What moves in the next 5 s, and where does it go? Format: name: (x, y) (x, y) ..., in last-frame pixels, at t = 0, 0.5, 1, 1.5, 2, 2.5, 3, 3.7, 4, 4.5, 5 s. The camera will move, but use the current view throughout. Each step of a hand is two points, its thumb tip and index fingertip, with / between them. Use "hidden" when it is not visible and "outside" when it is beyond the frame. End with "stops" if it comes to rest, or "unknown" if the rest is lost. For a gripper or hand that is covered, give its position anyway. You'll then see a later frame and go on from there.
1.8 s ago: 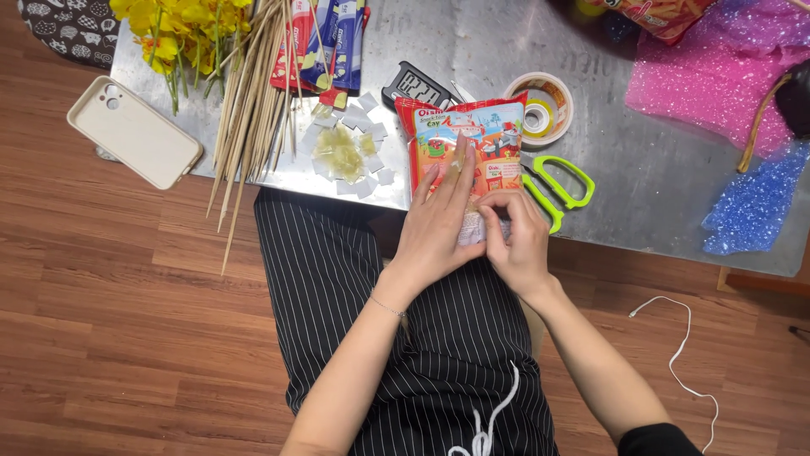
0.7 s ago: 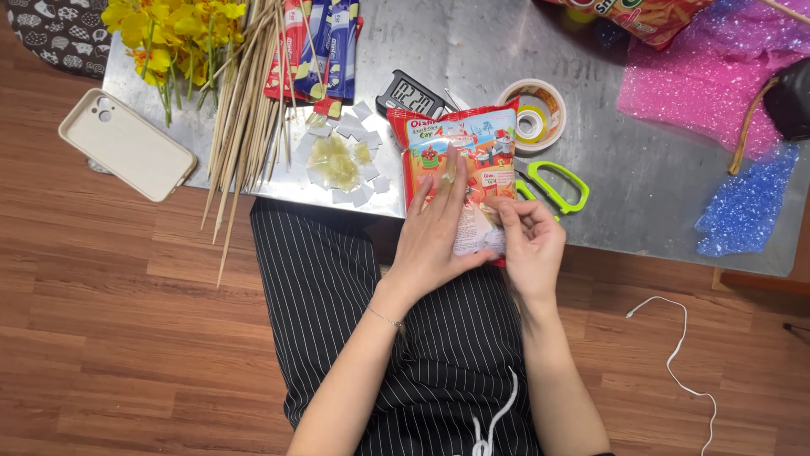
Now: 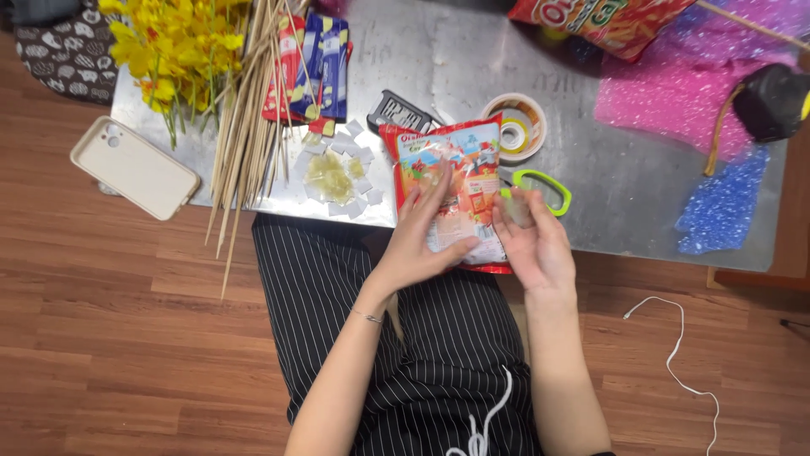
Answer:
red Oishi snack bag: (451, 195) (467, 215) (467, 215) (458, 189) (450, 182) stops
small yellowish tape backing: (518, 209) (482, 215) (436, 197) (448, 195) (438, 200) (430, 198) (430, 193) (435, 193) (433, 194) (435, 200) (436, 202)
left hand: (481, 245)/(451, 165) (479, 251)/(492, 233) (464, 236)/(460, 193) (460, 243)/(468, 191) (463, 244)/(461, 180) (468, 245)/(445, 172) (470, 246)/(442, 169) (469, 237)/(447, 168) (477, 246)/(445, 166) (468, 242)/(448, 175) (471, 245)/(450, 174)
right hand: (538, 194)/(525, 195) (496, 213)/(483, 215) (514, 215)/(522, 182) (462, 242)/(466, 231) (458, 236)/(467, 237) (461, 235)/(466, 236) (455, 236)/(464, 228) (464, 223)/(468, 224) (459, 236)/(466, 225) (459, 226)/(467, 230) (464, 225)/(469, 226)

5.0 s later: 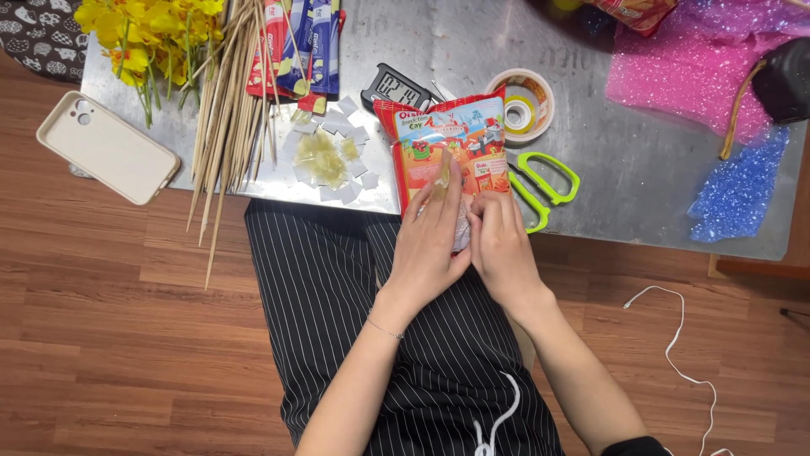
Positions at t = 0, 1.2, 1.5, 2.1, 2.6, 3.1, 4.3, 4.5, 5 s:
small yellowish tape backing: hidden hidden hidden hidden hidden (491, 221) (472, 208) (452, 196) (461, 174)
left hand: (475, 233)/(455, 158) (477, 242)/(451, 164) (477, 245)/(451, 165) (484, 249)/(449, 165) (481, 247)/(450, 165) (488, 245)/(455, 159) (469, 216)/(476, 185) (446, 209)/(453, 180) (474, 227)/(481, 165)
right hand: (468, 212)/(474, 213) (468, 218)/(470, 215) (468, 222)/(467, 221) (468, 231)/(471, 219) (478, 215)/(481, 216) (498, 205)/(497, 209) (476, 210)/(474, 210) (505, 205)/(495, 197) (479, 214)/(477, 201)

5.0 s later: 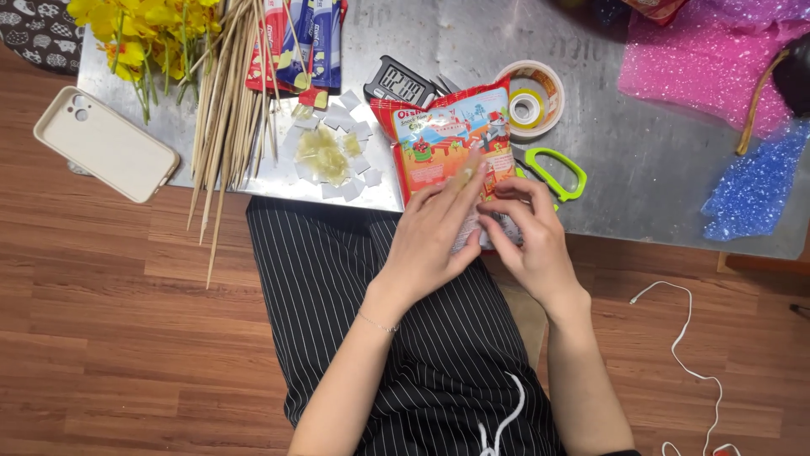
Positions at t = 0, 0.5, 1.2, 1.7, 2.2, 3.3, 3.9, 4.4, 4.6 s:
small yellowish tape backing: (466, 175) (449, 168) (448, 167) (445, 169) (445, 169) (443, 164) stops
left hand: (478, 228)/(487, 165) (478, 230)/(466, 150) (477, 234)/(463, 147) (480, 237)/(460, 146) (478, 237)/(459, 144) (478, 233)/(454, 139) stops
right hand: (483, 215)/(481, 202) (468, 222)/(467, 209) (480, 217)/(471, 208) (483, 217)/(479, 208) (480, 217)/(474, 212) (471, 213)/(460, 212) (468, 212)/(460, 214) (477, 218)/(472, 209) (472, 221)/(462, 216)

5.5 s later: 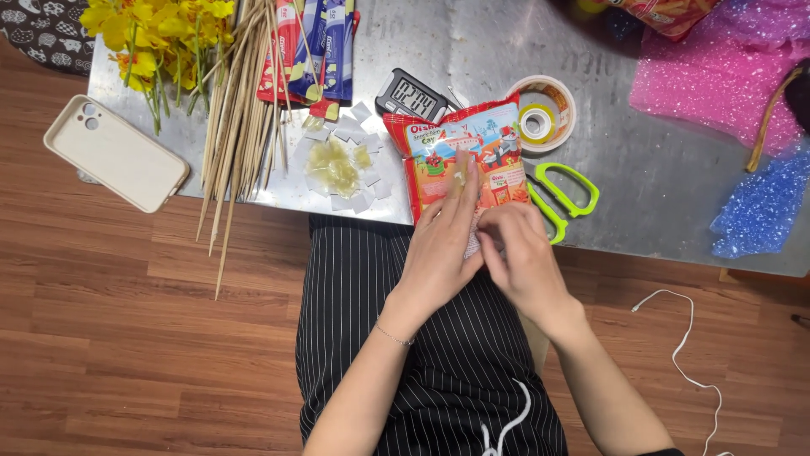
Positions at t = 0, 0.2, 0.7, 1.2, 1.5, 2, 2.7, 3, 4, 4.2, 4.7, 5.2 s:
right hand: (484, 231)/(480, 223) (485, 232)/(487, 223) (488, 235)/(488, 224) (486, 230)/(478, 218) (489, 227)/(474, 223) (491, 229)/(489, 221) (481, 232)/(485, 228) (485, 234)/(485, 224) (484, 232)/(484, 224) (485, 234)/(483, 226) (497, 229)/(496, 219) (488, 233)/(495, 227)

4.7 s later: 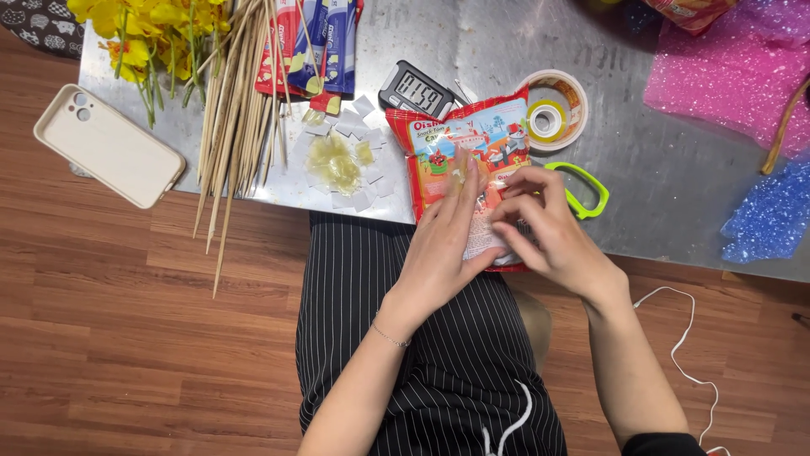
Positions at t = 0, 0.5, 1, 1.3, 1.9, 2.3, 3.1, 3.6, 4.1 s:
right hand: (498, 222)/(497, 213) (489, 227)/(496, 220) (484, 220)/(494, 219) (500, 225)/(502, 215) (477, 226)/(489, 223) (486, 232)/(499, 223) (488, 225)/(495, 216) (477, 226)/(487, 224) (485, 228)/(488, 223)

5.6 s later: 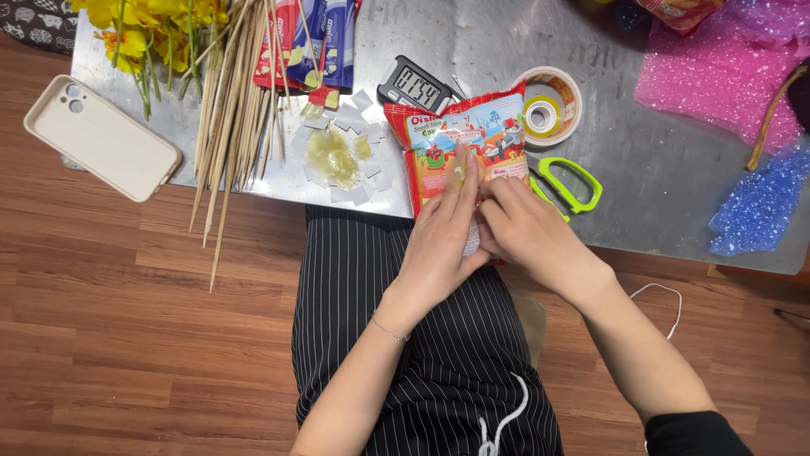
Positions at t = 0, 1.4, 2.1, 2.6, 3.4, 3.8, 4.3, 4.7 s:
right hand: (476, 230)/(497, 218) (491, 232)/(495, 215) (487, 225)/(495, 223) (481, 232)/(490, 218) (493, 220)/(496, 219) (485, 222)/(491, 220) (504, 216)/(509, 218) (514, 214)/(517, 218)

